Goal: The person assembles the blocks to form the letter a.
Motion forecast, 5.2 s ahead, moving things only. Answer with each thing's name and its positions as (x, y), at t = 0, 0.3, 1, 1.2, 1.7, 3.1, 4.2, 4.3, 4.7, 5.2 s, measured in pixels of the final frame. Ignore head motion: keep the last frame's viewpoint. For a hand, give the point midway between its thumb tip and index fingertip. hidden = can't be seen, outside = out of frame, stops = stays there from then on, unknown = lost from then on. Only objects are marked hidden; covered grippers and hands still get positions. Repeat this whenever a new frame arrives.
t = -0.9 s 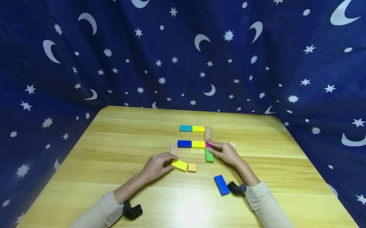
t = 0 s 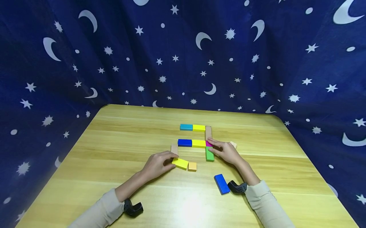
blue rectangular block: (222, 184) (222, 184) (222, 184) (222, 184) (222, 184) (222, 183) (212, 174) (212, 174) (208, 171) (206, 170)
left hand: (181, 163) (179, 156) (181, 152) (182, 153) unknown
right hand: (213, 146) (213, 146) (213, 146) (213, 146) (213, 145) (229, 182) (219, 181) (218, 182) (212, 178) (212, 176)

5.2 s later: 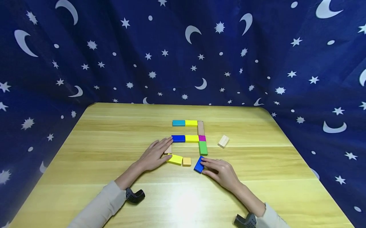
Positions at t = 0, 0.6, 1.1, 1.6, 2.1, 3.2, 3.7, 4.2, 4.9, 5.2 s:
right hand: (206, 170) (208, 167) (211, 166) (208, 166) (208, 164) (208, 161) stops

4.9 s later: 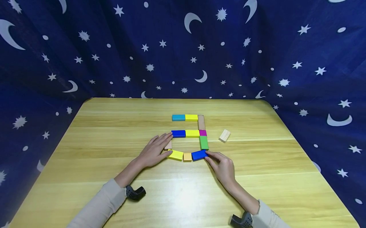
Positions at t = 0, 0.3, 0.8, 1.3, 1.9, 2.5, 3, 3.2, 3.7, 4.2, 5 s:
pale natural wood block: (225, 136) (225, 136) (225, 136) (225, 136) (225, 136) (225, 136) (225, 136) (225, 136) (225, 136) (225, 135) (221, 147)

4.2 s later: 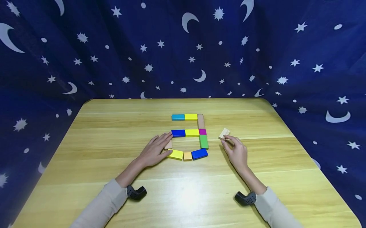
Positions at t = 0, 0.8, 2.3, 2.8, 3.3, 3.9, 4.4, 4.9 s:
pale natural wood block: (224, 134) (220, 146) (215, 152) stops
right hand: (227, 140) (225, 147) (222, 155) stops

